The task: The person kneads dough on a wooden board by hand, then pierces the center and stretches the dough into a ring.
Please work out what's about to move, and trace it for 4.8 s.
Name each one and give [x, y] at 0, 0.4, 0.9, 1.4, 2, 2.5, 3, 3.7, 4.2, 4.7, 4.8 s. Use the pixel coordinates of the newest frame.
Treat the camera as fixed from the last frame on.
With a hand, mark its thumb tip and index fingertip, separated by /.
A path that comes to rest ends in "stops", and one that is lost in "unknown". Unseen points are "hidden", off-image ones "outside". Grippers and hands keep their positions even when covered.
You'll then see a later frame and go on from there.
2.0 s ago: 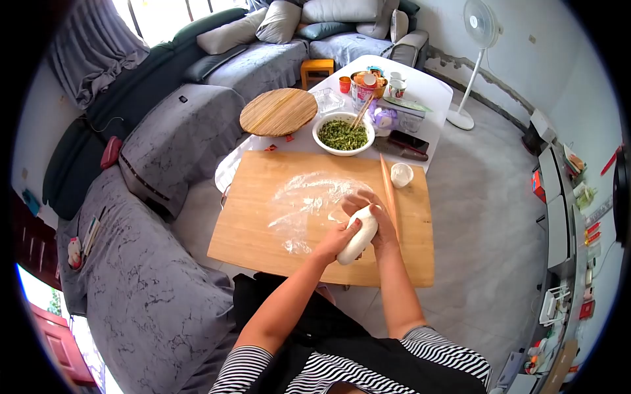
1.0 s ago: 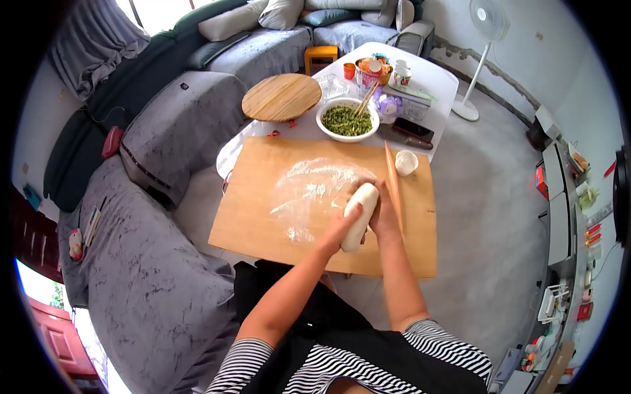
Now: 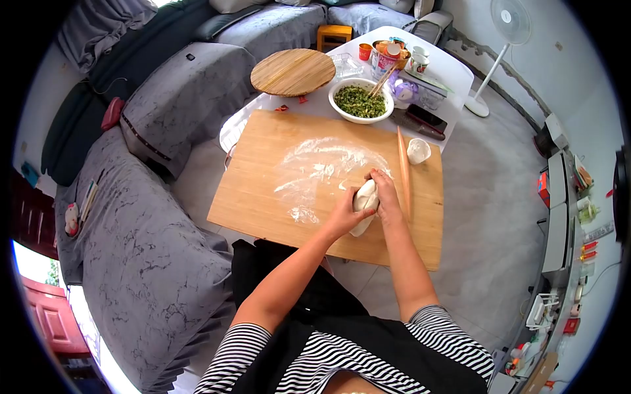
white lump of dough: [365, 205] [366, 211] [357, 212] [352, 212] [358, 210] [362, 211] [363, 208] [356, 204] [357, 196] stops
left hand: [371, 205]/[364, 191] [369, 215]/[366, 196] [356, 212]/[344, 200] [354, 216]/[350, 202] [360, 213]/[356, 199] [354, 218]/[367, 202] [360, 212]/[358, 187] [358, 211]/[361, 188] [352, 207]/[349, 180] [351, 194]/[338, 169] [350, 201]/[351, 177]
right hand: [372, 169]/[368, 175] [370, 173]/[364, 181] [361, 185]/[363, 186] [360, 191]/[359, 188] [368, 190]/[366, 182] [370, 185]/[365, 177] [369, 181]/[364, 174] [369, 181]/[362, 176] [367, 175]/[359, 174] [359, 166]/[358, 162] [363, 172]/[352, 172]

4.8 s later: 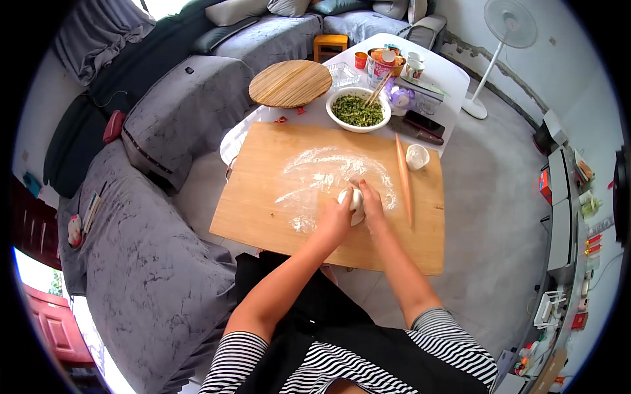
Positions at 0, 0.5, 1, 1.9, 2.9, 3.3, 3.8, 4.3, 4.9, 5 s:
left hand: [350, 210]/[350, 186] [351, 206]/[345, 185] [344, 210]/[335, 187] [350, 213]/[347, 190] [348, 215]/[341, 188] [351, 220]/[350, 191] [349, 226]/[351, 194] [346, 225]/[342, 193] [344, 224]/[336, 192] [343, 228]/[345, 195]
right hand: [362, 181]/[352, 181] [357, 176]/[356, 172] [349, 178]/[348, 171] [358, 190]/[353, 182] [358, 179]/[359, 170] [355, 186]/[353, 178] [356, 192]/[352, 185] [354, 186]/[346, 181] [348, 185]/[340, 183] [350, 190]/[345, 187]

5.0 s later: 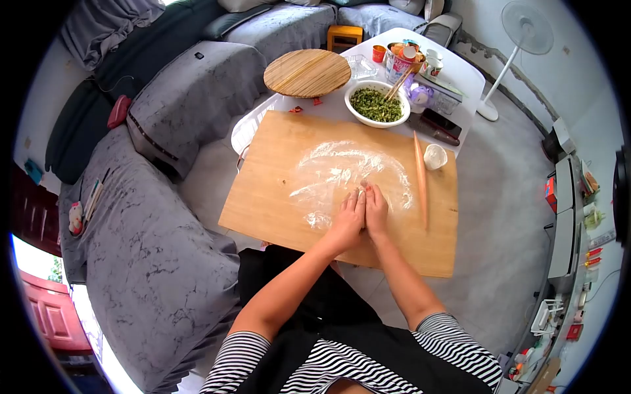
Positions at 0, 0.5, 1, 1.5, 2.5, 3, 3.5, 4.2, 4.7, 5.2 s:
white lump of dough: [362, 207] [358, 206] [357, 199] [351, 196] [351, 200] [353, 203] [356, 207] [350, 201] [353, 205] [356, 207]
left hand: [360, 226]/[364, 192] [357, 224]/[357, 193] [362, 216]/[351, 186] [355, 214]/[343, 181] [348, 216]/[355, 181] [352, 223]/[356, 183] [355, 225]/[355, 187] [354, 218]/[352, 181] [353, 223]/[358, 185] [356, 224]/[355, 186]
right hand: [369, 188]/[363, 184] [364, 185]/[356, 179] [364, 174]/[358, 169] [363, 173]/[360, 166] [361, 180]/[358, 175] [363, 185]/[355, 183] [365, 186]/[356, 183] [360, 179]/[356, 173] [363, 184]/[358, 177] [366, 186]/[358, 181]

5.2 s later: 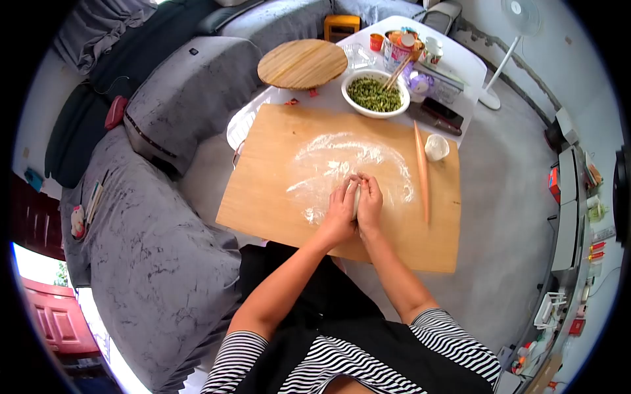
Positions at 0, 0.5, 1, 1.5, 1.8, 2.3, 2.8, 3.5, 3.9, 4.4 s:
white lump of dough: [355, 202] [353, 194] [351, 188] [348, 188] [352, 195] [352, 199] [354, 200] [348, 194] stops
left hand: [356, 218]/[353, 180] [354, 210]/[351, 173] [357, 209]/[350, 174] [354, 207]/[346, 171] [354, 217]/[356, 179] [355, 219]/[355, 179] [353, 218]/[351, 176] [350, 216]/[350, 175] [350, 210]/[345, 171] [353, 207]/[346, 168]
right hand: [364, 180]/[356, 175] [362, 172]/[355, 165] [362, 165]/[357, 156] [360, 160]/[357, 155] [363, 176]/[359, 168] [363, 178]/[354, 174] [362, 177]/[354, 171] [356, 171]/[351, 169] [358, 173]/[348, 171] [355, 168]/[345, 166]

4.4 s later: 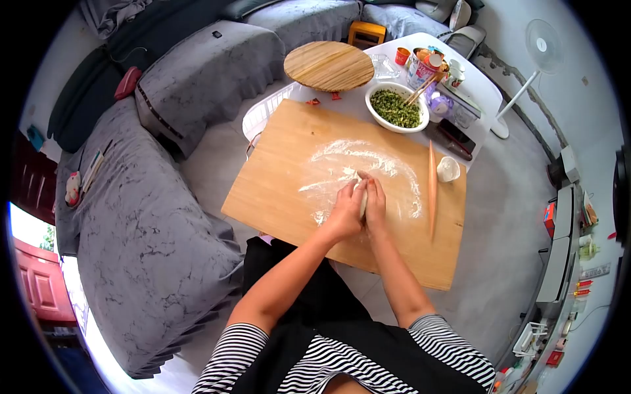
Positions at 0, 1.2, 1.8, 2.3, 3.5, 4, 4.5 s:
white lump of dough: [362, 201] [334, 211] [333, 212] [337, 208] [340, 195] [346, 196] [340, 190]
left hand: [364, 216]/[364, 177] [339, 228]/[339, 188] [340, 230]/[340, 187] [342, 227]/[346, 188] [345, 220]/[344, 178] [349, 218]/[347, 176] [347, 213]/[344, 170]
right hand: [372, 179]/[362, 175] [342, 185]/[332, 183] [343, 183]/[336, 183] [349, 186]/[344, 184] [353, 168]/[347, 166] [361, 164]/[360, 163] [350, 158]/[352, 157]

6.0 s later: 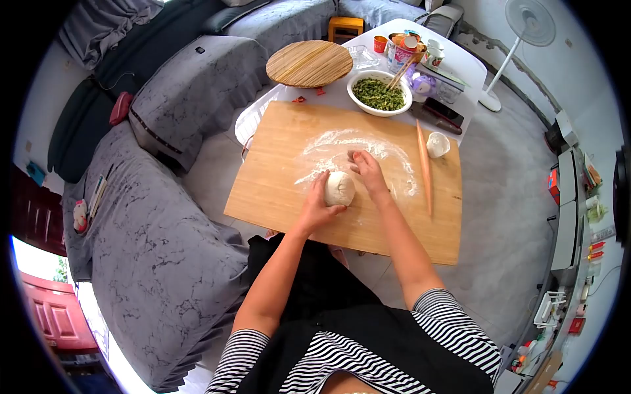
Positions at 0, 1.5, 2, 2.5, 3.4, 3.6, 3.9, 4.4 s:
white lump of dough: [339, 189] [339, 191] [352, 197] [358, 201] [370, 198] stops
left hand: [342, 205]/[328, 170] [337, 194]/[330, 175] [353, 207]/[343, 185] [359, 204]/[353, 185] [370, 213]/[369, 185] [370, 213]/[365, 181] [374, 211]/[375, 175] [373, 217]/[371, 173]
right hand: [360, 151]/[350, 153] [345, 188]/[343, 179] [357, 193]/[358, 178] [361, 199]/[360, 185] [378, 178]/[371, 176] [376, 173]/[369, 172] [380, 173]/[374, 174] [381, 169]/[376, 164]

